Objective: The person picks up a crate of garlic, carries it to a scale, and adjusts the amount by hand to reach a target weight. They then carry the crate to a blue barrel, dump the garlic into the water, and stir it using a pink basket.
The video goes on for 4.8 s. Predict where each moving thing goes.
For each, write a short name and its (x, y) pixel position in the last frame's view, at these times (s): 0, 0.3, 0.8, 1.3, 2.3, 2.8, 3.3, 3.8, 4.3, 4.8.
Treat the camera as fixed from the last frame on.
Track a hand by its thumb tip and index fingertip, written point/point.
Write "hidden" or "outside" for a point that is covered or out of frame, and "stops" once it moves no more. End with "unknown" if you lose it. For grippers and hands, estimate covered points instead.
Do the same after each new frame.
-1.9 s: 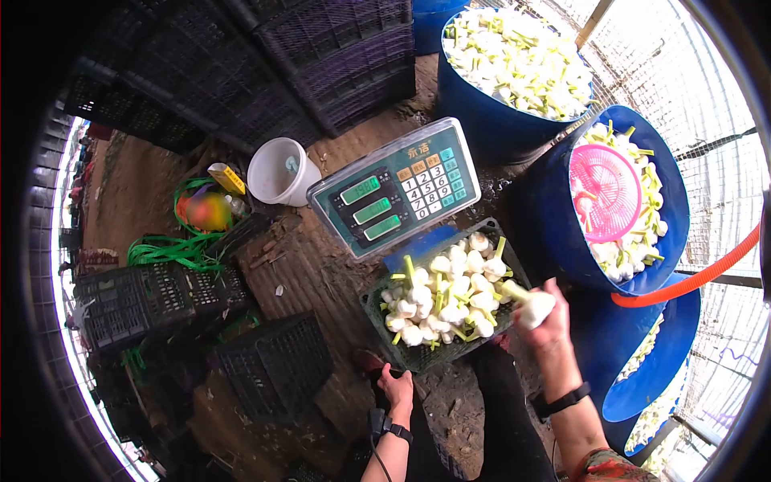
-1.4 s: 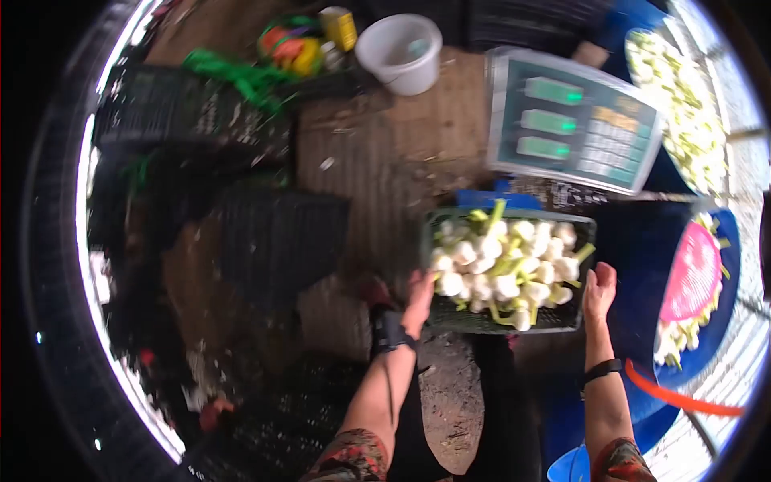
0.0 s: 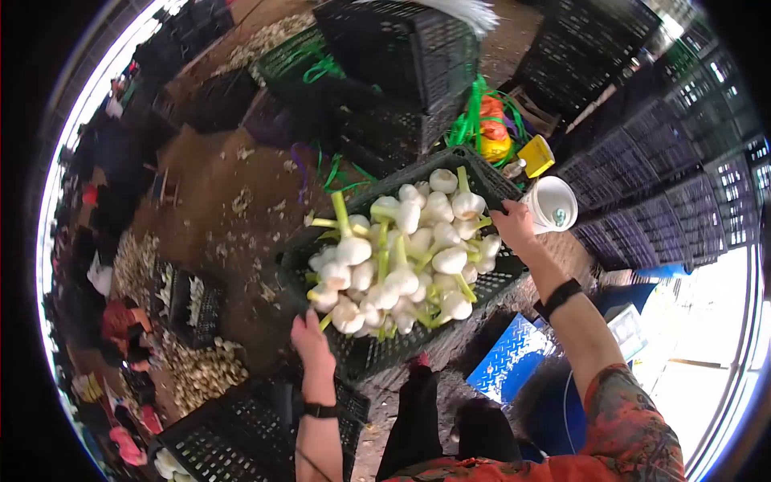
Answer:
black plastic crate of garlic: (404, 259) (389, 255) (378, 251) (394, 256) (391, 253) (395, 262) (394, 258) (393, 250) stops
green mesh bag: (404, 261) (389, 257) (379, 254) (396, 257) (393, 256) (397, 265) (396, 260) (394, 252) stops
left hand: (309, 309)/(314, 308) (303, 296)/(305, 305) (308, 280)/(275, 276) (385, 274)/(360, 280) (359, 229)/(332, 218) (380, 292)/(355, 288) (484, 242)/(471, 256) (449, 256)/(431, 242) (375, 199)/(360, 190) (377, 299)/(354, 285)
right hand: (492, 213)/(498, 212) (471, 201)/(483, 197) (464, 197)/(473, 187) (466, 206)/(472, 199) (470, 215)/(477, 198) (474, 220)/(484, 220) (481, 212)/(481, 202) (450, 192)/(438, 189) (457, 236)/(450, 217) (457, 236)/(452, 218)

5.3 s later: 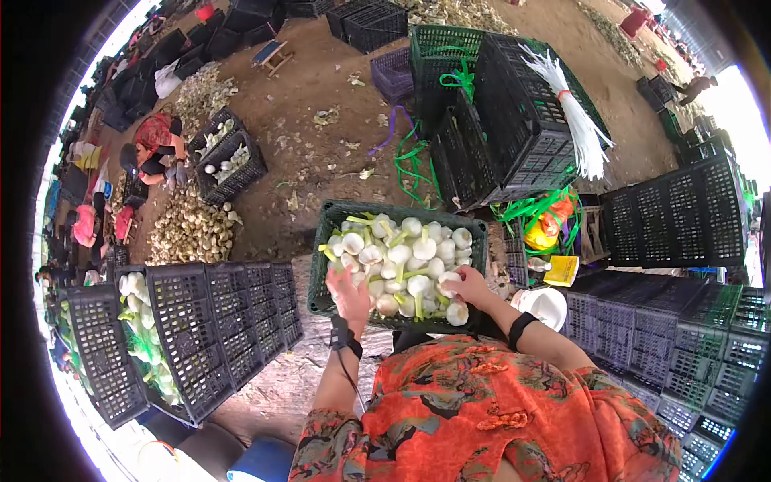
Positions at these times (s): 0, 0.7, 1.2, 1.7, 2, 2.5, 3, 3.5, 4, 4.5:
white garlic bulb: (448, 283) (440, 282) (440, 281) (440, 281) (440, 281) (434, 274) (436, 276) (428, 303) (425, 301) (415, 306)
left hand: (364, 282)/(352, 266) (368, 265)/(365, 249) (291, 285)/(293, 276) (305, 297)/(315, 298) (309, 300)/(313, 302) (305, 305)/(315, 306) (311, 302)/(316, 303) (418, 309)/(413, 294) (414, 307)/(409, 303) (399, 304)/(405, 305)
right hand: (443, 289)/(453, 278) (438, 293)/(447, 275) (490, 288)/(492, 282) (474, 328)/(473, 329) (488, 314)/(494, 308) (430, 279)/(435, 278) (435, 287)/(435, 265) (421, 313)/(429, 291) (418, 311)/(428, 288) (409, 311)/(418, 294)

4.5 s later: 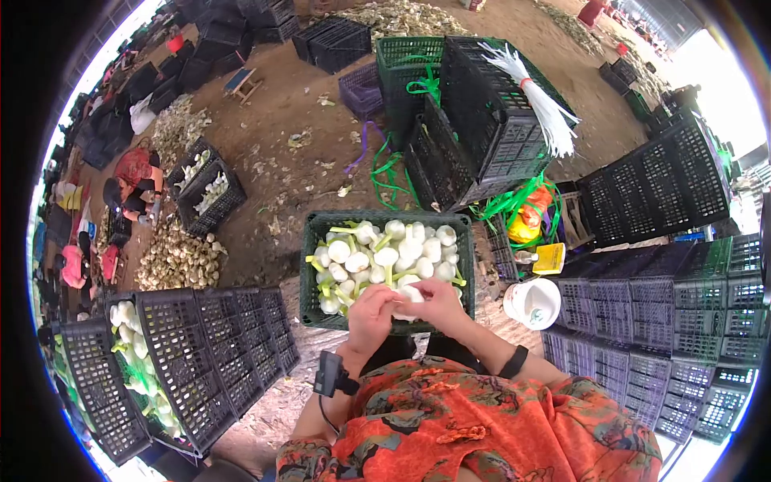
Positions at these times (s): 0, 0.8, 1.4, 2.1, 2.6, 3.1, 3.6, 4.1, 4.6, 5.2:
black plastic crate of garlic: (387, 269) (386, 271) (386, 271) (393, 273) (395, 272) (403, 260) (403, 260) (403, 260) (403, 260) (390, 267)
green mesh bag: (387, 269) (386, 273) (386, 274) (393, 275) (395, 273) (403, 258) (403, 258) (403, 258) (402, 262) (391, 268)
white garlic bulb: (408, 299) (425, 305) (429, 308) hidden hidden hidden hidden hidden hidden hidden
garlic bulb with green stalk: hidden hidden hidden hidden (375, 240) (430, 255) (430, 243) (435, 265) hidden hidden
left hand: (392, 299)/(399, 298) (297, 317)/(313, 314) (299, 324)/(306, 333) (296, 302)/(299, 315) (383, 246)/(380, 234) (426, 266)/(428, 260) (426, 255)/(426, 249) (435, 270)/(447, 257) (444, 286)/(453, 268) (438, 273)/(451, 254)
right hand: (403, 306)/(410, 288) (430, 311)/(426, 300) (468, 285)/(475, 274) (480, 312)/(478, 320) (473, 316)/(473, 320) (453, 266)/(453, 252) (443, 292)/(440, 288) (483, 297)/(482, 295) (472, 303)/(472, 300) (475, 308)/(468, 312)

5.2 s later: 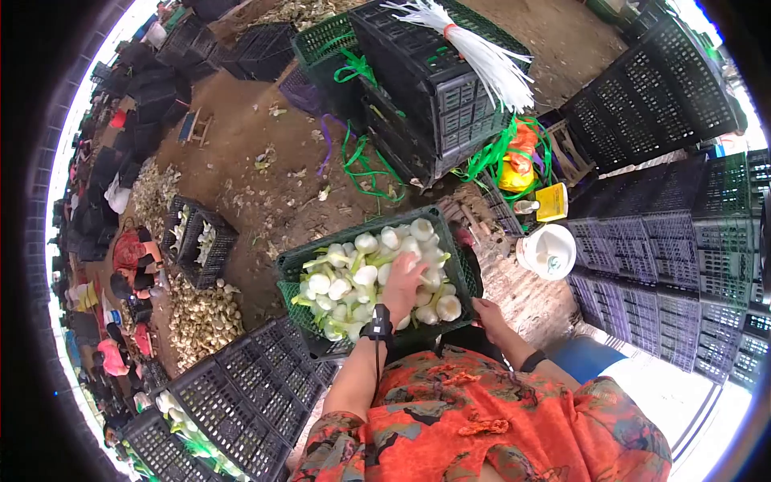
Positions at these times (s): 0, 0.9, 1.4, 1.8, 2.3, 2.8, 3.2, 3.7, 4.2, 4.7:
green mesh bag: (373, 283) (381, 284) (371, 288) (376, 271) (362, 275) (379, 279) (394, 281) (402, 290) (382, 294) (379, 301)
left hand: (418, 281)/(424, 259) (299, 345)/(314, 338) (255, 287)/(275, 293) (293, 270)/(295, 273) (254, 245)/(261, 253) (340, 225)/(329, 234) (338, 244)/(335, 249) (339, 257)/(345, 255) (334, 313)/(322, 300) (365, 333)/(323, 303)
right hand: (472, 298)/(467, 302) (484, 307)/(484, 315) (456, 208)/(454, 225) (437, 203)/(448, 219) (452, 222)/(454, 220) (450, 210)/(453, 216) (434, 242)/(434, 243) (493, 185)/(496, 184) (502, 170)/(502, 186) (533, 195)/(536, 194)

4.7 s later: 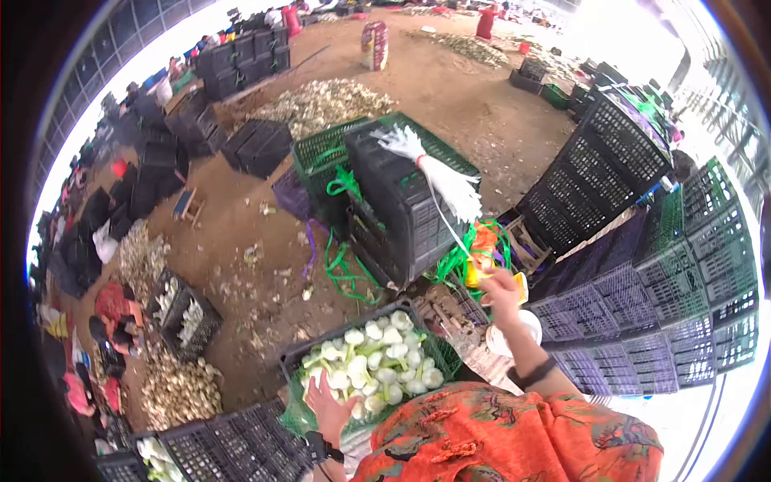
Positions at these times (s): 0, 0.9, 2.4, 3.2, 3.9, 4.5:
green mesh bag: (367, 376) (352, 381) (349, 384) (345, 381) (340, 386) (353, 373)
white zip tie: (451, 229) (420, 344) (417, 344) (416, 339) (418, 341) (408, 329)
left hand: (357, 400)/(322, 373) (347, 385)/(343, 381) (376, 376)/(376, 371) (262, 423)/(257, 419) (278, 425)/(272, 419) (365, 385)/(363, 382)
right hand: (482, 280)/(484, 279) (412, 333)/(413, 332) (368, 386)/(362, 382) (360, 372)/(356, 371) (363, 373)/(356, 373) (363, 385)/(341, 380)

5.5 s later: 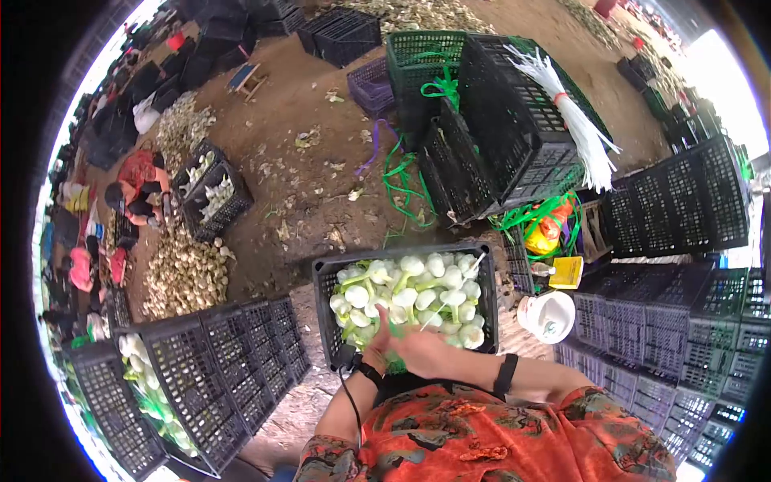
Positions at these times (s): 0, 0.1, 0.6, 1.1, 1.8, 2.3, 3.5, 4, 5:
green mesh bag: (405, 306) (407, 304) (418, 307) (422, 306) (412, 308) (411, 306) (404, 308) stops
white zip tie: (467, 272) (435, 315) (436, 325) (439, 283) (466, 347) (435, 273) (336, 323) (443, 363) (355, 368)
left hand: (381, 300)/(426, 317) (384, 301)/(426, 316) (403, 305)/(436, 327) (415, 323)/(423, 323) (426, 323)/(426, 339) (424, 326)/(422, 339) (428, 332)/(427, 320) (414, 323)/(418, 324) (413, 320)/(415, 321)
right hand: (407, 355)/(401, 349) (408, 359)/(406, 355) (418, 368)/(403, 349) (441, 370)/(443, 344) (481, 332)/(478, 339) (427, 308)/(430, 313) (353, 332)/(341, 323) (438, 342)/(450, 348) (383, 369)/(369, 355)

